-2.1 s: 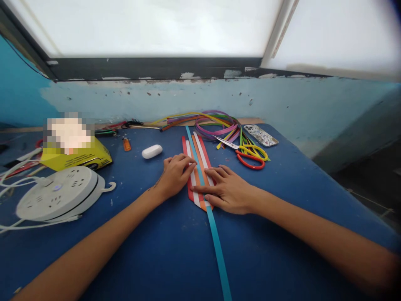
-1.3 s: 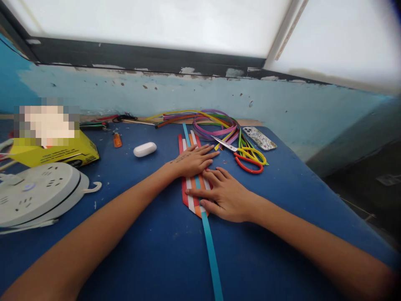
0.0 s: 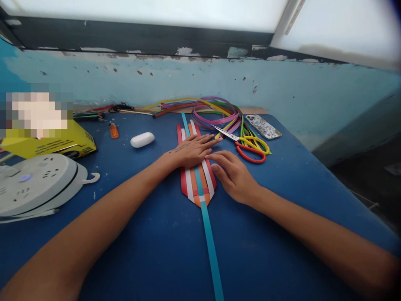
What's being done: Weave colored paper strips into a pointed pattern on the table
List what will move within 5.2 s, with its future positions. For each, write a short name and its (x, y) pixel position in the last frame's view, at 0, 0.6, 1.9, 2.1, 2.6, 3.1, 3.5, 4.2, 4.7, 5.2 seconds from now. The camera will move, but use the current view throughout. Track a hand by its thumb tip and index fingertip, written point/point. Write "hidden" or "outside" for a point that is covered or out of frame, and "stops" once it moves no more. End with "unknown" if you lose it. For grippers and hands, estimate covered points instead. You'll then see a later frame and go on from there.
left hand: (212, 151)/(221, 140) (196, 147)/(214, 138) (205, 148)/(214, 146) (211, 153)/(217, 150) (213, 160)/(220, 151) stops
right hand: (212, 167)/(203, 159) (212, 168)/(202, 162) (212, 170)/(207, 165) (211, 173)/(206, 165) (213, 176)/(206, 172) (209, 179)/(204, 170) (210, 180)/(207, 169) (202, 218)/(210, 215) (201, 221)/(203, 211) (204, 219)/(203, 209)

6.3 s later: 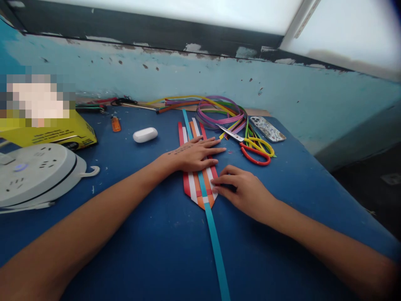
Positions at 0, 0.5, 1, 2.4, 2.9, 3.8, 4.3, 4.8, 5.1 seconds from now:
left hand: (218, 163)/(226, 150) (218, 162)/(219, 149) (219, 163)/(219, 148) (222, 176)/(224, 149) (218, 163)/(210, 147) (222, 170)/(212, 147) unknown
right hand: (215, 188)/(210, 184) (214, 189)/(215, 187) (215, 189)/(216, 188) (206, 213)/(190, 203) (205, 212)/(193, 206) (207, 225)/(219, 229) (207, 223)/(219, 228) (208, 227)/(212, 231) (212, 215)/(217, 223)

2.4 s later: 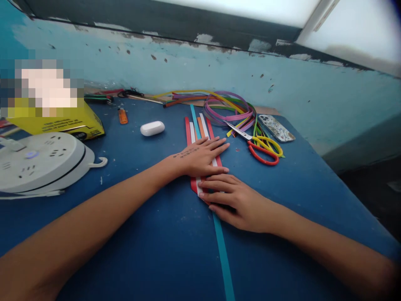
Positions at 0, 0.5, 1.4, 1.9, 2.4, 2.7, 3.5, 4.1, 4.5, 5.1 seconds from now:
left hand: (229, 173)/(231, 146) (225, 160)/(217, 143) (229, 167)/(219, 143) unknown
right hand: (212, 209)/(197, 199) (212, 208)/(200, 201) (214, 221)/(225, 225) (214, 219)/(225, 225) (214, 223)/(218, 228) (218, 212)/(223, 220) (216, 201)/(230, 206) (218, 199)/(231, 205) stops

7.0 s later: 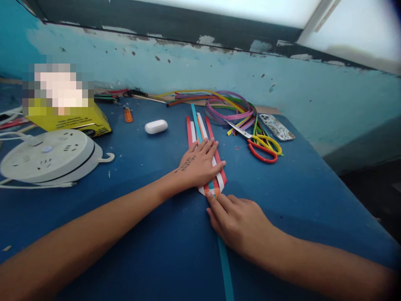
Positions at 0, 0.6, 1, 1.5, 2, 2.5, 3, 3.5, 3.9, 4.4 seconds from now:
right hand: (212, 210)/(207, 197) (210, 208)/(205, 195) (210, 197)/(207, 188) (210, 195)/(206, 191) (208, 198)/(213, 185) (209, 197)/(214, 188) (211, 196)/(219, 193) (210, 195)/(219, 192) (210, 195)/(217, 192) (210, 197)/(217, 197)

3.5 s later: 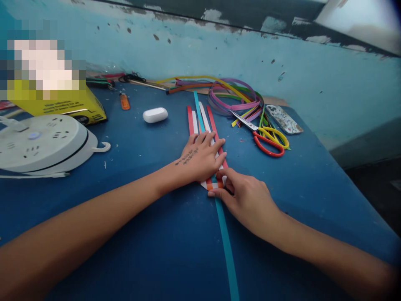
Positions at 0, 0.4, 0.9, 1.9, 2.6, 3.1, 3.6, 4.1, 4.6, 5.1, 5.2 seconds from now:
right hand: (212, 189)/(222, 186) (212, 189)/(220, 186) (212, 191)/(219, 191) (227, 180)/(222, 181) (227, 178)/(221, 180) (228, 177)/(222, 180) (229, 178)/(222, 179) (228, 178)/(224, 182) (229, 179)/(223, 181) (230, 174)/(222, 176) (231, 151)/(221, 151)

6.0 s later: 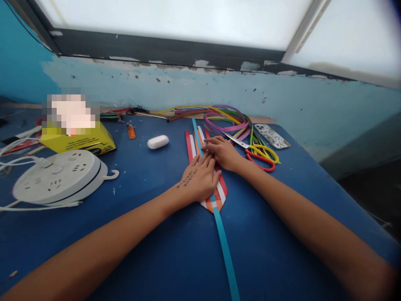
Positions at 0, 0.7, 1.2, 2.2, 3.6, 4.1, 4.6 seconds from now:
woven red, white, orange and blue paper strips: (206, 170) (206, 170) (206, 170) (206, 171) (195, 171) stops
left hand: (222, 171)/(217, 159) (221, 171)/(217, 159) (221, 172)/(218, 159) (221, 173)/(219, 160) (219, 176)/(220, 169) (221, 194)/(217, 163) unknown
right hand: (212, 151)/(201, 149) (211, 151)/(202, 151) (202, 143)/(197, 151) (202, 146)/(195, 151) (150, 126)/(147, 126) (96, 132)/(99, 136) (90, 119)/(111, 124)

